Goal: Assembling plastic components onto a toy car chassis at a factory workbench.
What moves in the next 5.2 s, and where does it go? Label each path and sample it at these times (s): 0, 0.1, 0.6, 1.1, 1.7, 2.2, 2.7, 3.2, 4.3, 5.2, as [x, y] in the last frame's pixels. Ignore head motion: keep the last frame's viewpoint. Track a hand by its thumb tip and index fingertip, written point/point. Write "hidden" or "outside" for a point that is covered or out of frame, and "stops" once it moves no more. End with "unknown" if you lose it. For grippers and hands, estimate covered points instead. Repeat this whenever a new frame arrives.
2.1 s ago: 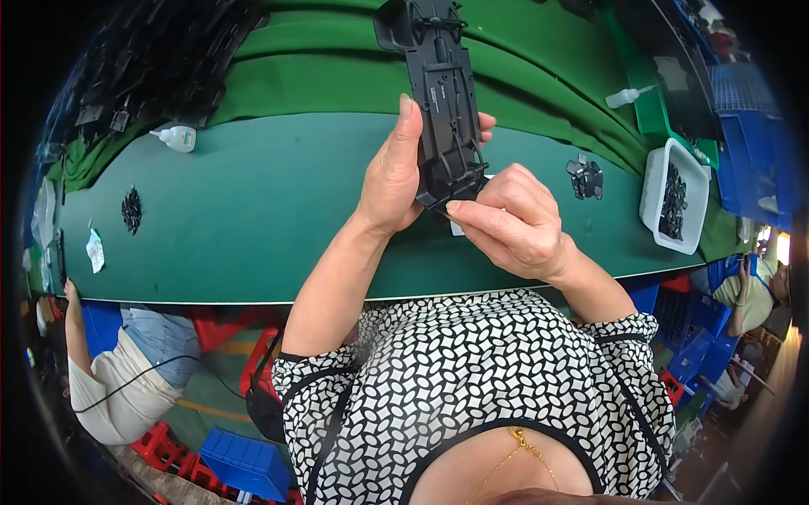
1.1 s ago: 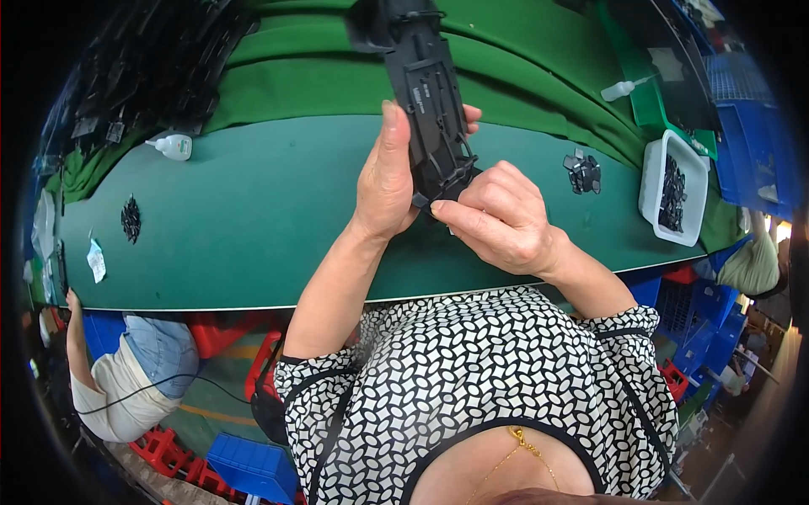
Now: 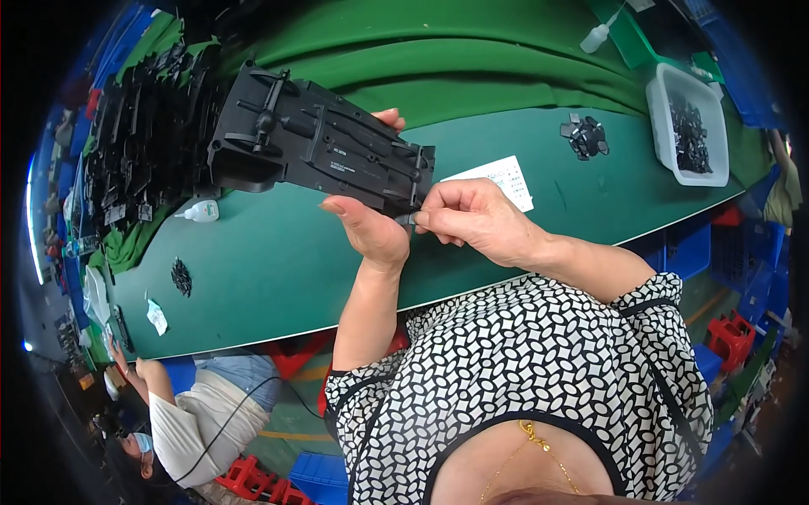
black toy car chassis: [329, 139] [330, 136] [329, 135] [113, 93] hidden hidden hidden hidden hidden hidden
black toy car chassis: hidden hidden hidden hidden outside outside outside [398, 34] stops
left hand: [316, 208]/[351, 111] [318, 207]/[353, 109] [324, 209]/[362, 112] [156, 106]/[134, 99] [100, 119]/[92, 130] [381, 94]/[379, 82] [366, 124]/[369, 110] [378, 125]/[380, 114] [394, 120]/[393, 109] [399, 126]/[396, 117]
right hand: [420, 217]/[429, 233] [421, 217]/[428, 231] [423, 212]/[426, 224] [493, 207]/[491, 214] [498, 198]/[492, 196] outside [439, 1]/[439, 1] [294, 18]/[251, 14] outside [234, 32]/[228, 24]

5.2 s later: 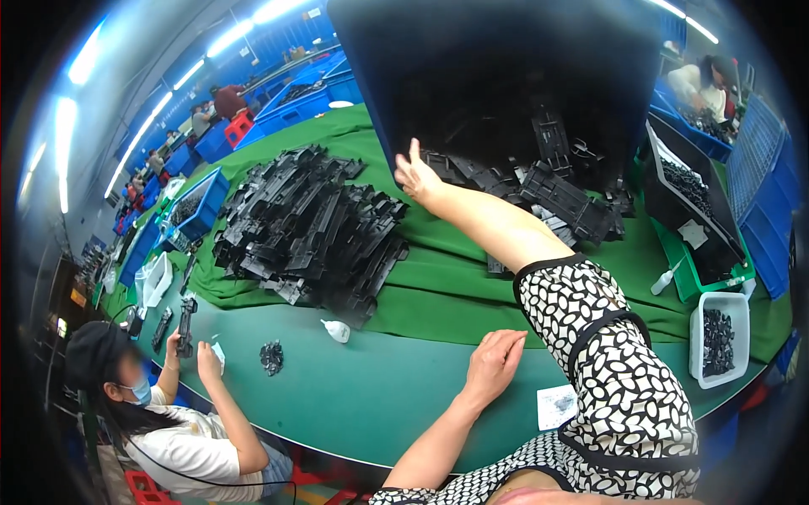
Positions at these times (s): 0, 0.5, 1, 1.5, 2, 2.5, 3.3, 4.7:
black toy car chassis: hidden hidden [459, 224] [447, 207] [486, 216] [542, 314] [478, 364] [474, 355]
black toy car chassis: hidden [441, 146] [503, 184] [530, 197] stops
small black plastic tab: hidden hidden hidden hidden hidden hidden [654, 369] [638, 372]
left hand: [520, 344]/[520, 336] [522, 343]/[523, 335] [520, 341]/[521, 333] [522, 340]/[524, 332] [518, 339]/[521, 330] [491, 318]/[511, 309] [460, 360]/[488, 324] [437, 353]/[481, 325]
right hand: [412, 195]/[408, 182] [450, 200]/[449, 191] [520, 247]/[498, 238] [452, 242]/[444, 234] [501, 212]/[488, 201] [570, 306]/[559, 281] [660, 378]/[656, 370] [645, 376]/[639, 370]

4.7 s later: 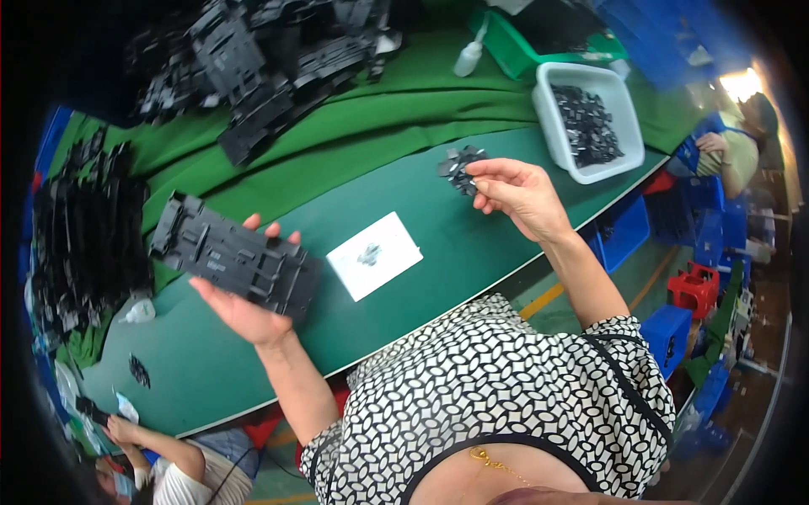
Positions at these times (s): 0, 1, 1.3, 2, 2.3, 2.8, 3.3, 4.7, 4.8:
black toy car chassis: [235, 256] [239, 252] [240, 252] [242, 251] [238, 251] [249, 252] [256, 252] [229, 285] [231, 287]
small black plastic tab: [469, 179] [378, 246] [376, 248] [381, 252] [375, 250] [354, 271] [342, 281] [323, 270] [324, 269]
left hand: [191, 286]/[219, 222] [196, 278]/[231, 214] [194, 275]/[234, 211] [196, 275]/[236, 211] [192, 276]/[235, 211] [202, 283]/[255, 217] [205, 281]/[266, 218] [202, 354]/[241, 242] [205, 360]/[246, 245]
right hand: [482, 183]/[470, 176] [390, 243]/[390, 236] [390, 244]/[391, 240] [399, 248]/[395, 247] [393, 248]/[391, 247] [378, 262]/[364, 262] [372, 279]/[359, 279] [368, 262]/[363, 266] [363, 266]/[360, 275]

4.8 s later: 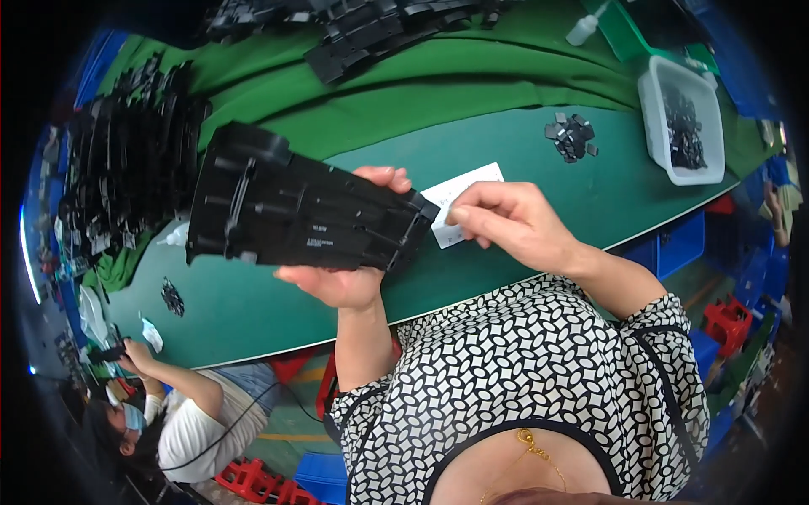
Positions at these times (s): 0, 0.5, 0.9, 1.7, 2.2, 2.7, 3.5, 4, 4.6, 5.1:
black toy car chassis: [310, 211] [319, 223] [321, 217] [310, 192] [311, 189] [311, 186] [307, 178] [308, 176] [309, 178] [318, 179]
small black plastic tab: [427, 207] [428, 205] [434, 202] [410, 200] [408, 202] [412, 201] stops
small black plastic tab: hidden hidden hidden [577, 133] [562, 154] [524, 174] [470, 196] [473, 201] [472, 192] [485, 191]
left hand: [261, 292]/[339, 166] [269, 305]/[328, 169] [276, 286]/[336, 167] [255, 242]/[304, 153] [255, 229]/[296, 146] [256, 226]/[300, 145] [258, 216]/[311, 139] [260, 214]/[314, 139] [259, 214]/[315, 140] [267, 201]/[320, 137]
right hand: [461, 213]/[454, 222] [439, 220]/[441, 237] [440, 218]/[442, 235] [584, 143]/[586, 129] [574, 156]/[568, 156] [537, 171]/[529, 165] [480, 193]/[484, 187] [496, 207]/[487, 200] [490, 192]/[489, 188] [494, 183]/[501, 189]

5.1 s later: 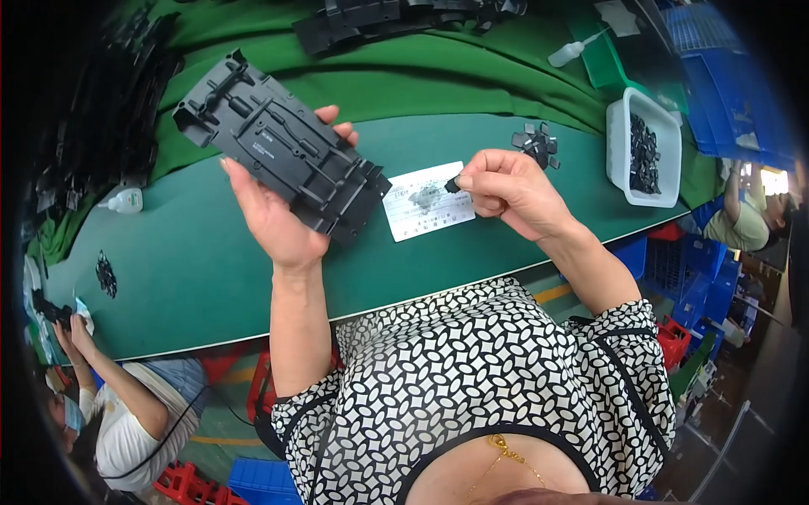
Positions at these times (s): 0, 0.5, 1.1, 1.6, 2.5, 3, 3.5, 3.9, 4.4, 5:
black toy car chassis: [283, 148] [306, 145] [314, 139] [316, 138] [320, 139] [314, 141] [266, 150] [261, 151] [255, 152] [283, 151]
small black plastic tab: [383, 184] [395, 191] hidden hidden hidden hidden [354, 171] [355, 169] [350, 168] hidden
small black plastic tab: [453, 186] [425, 203] [358, 232] [356, 234] [346, 233] [344, 233] [351, 228] [347, 231] stops
left hand: [223, 164]/[295, 103] [243, 149]/[332, 104] [250, 145]/[349, 111] [251, 144]/[352, 111] [254, 144]/[356, 115] [247, 151]/[349, 112] [235, 211]/[310, 111] [227, 222]/[295, 114] [229, 220]/[292, 115] [232, 156]/[300, 108]
right hand: [463, 179]/[469, 186] [441, 201]/[435, 196] [389, 230]/[368, 229] [394, 239]/[371, 231] [400, 244]/[368, 232] [394, 240]/[364, 231] [369, 227]/[375, 242] [360, 231]/[366, 243] [359, 229]/[364, 241] [349, 218]/[330, 209]

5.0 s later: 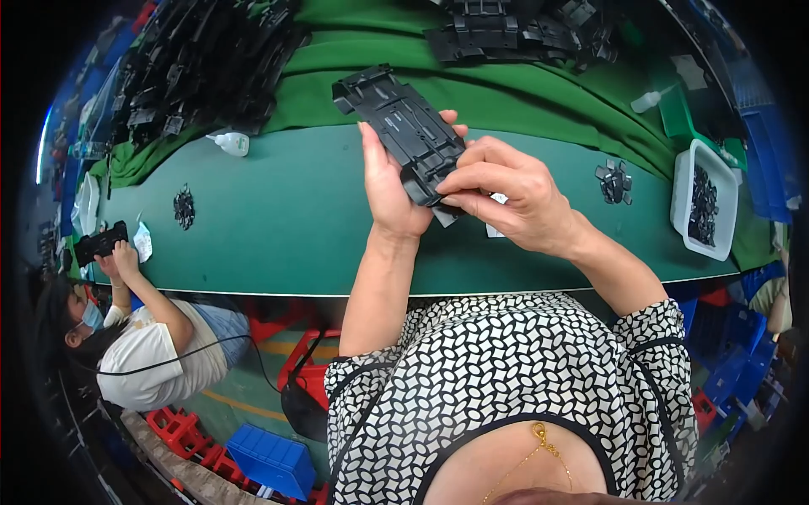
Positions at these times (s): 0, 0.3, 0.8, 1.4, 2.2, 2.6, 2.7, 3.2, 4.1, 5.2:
stack of black chassis: [205, 69] [205, 69] [205, 69] [205, 69] [205, 69] [193, 57] [194, 53] [190, 55] [179, 61] [160, 71]
right hand: [459, 201]/[448, 188] [445, 195]/[444, 187] [441, 198]/[435, 189] [553, 190]/[552, 182] [549, 186]/[548, 184] [544, 203]/[544, 199] stops

